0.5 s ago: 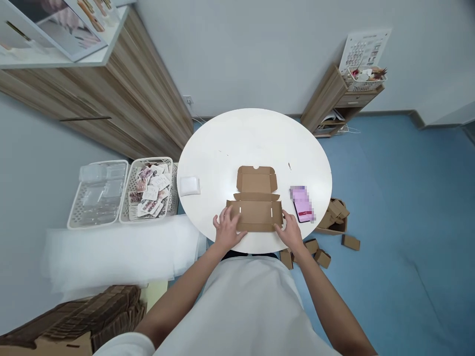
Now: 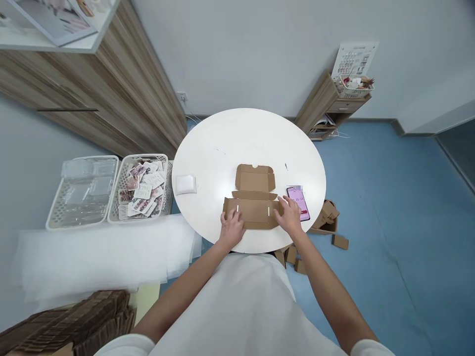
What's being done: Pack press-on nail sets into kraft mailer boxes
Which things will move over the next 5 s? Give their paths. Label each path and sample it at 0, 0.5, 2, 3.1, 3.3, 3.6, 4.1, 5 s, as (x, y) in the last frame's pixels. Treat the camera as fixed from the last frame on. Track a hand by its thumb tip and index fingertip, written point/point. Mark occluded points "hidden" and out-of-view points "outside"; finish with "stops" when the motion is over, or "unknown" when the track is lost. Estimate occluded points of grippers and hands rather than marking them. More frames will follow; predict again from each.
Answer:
kraft cardboard mailer box: (254, 200) (254, 201) (249, 206) stops
left hand: (244, 230)/(244, 227) (238, 229)/(243, 226) (244, 232)/(246, 204) (222, 220)/(222, 215) (228, 221)/(226, 215) (231, 220)/(227, 214) (229, 217)/(229, 215) (238, 234)/(230, 205)
right hand: (277, 211)/(278, 198) (272, 197)/(266, 188) (256, 232)/(254, 206) (255, 230)/(252, 205) (254, 230)/(250, 206) (254, 231)/(250, 206) (254, 237)/(249, 208) unknown

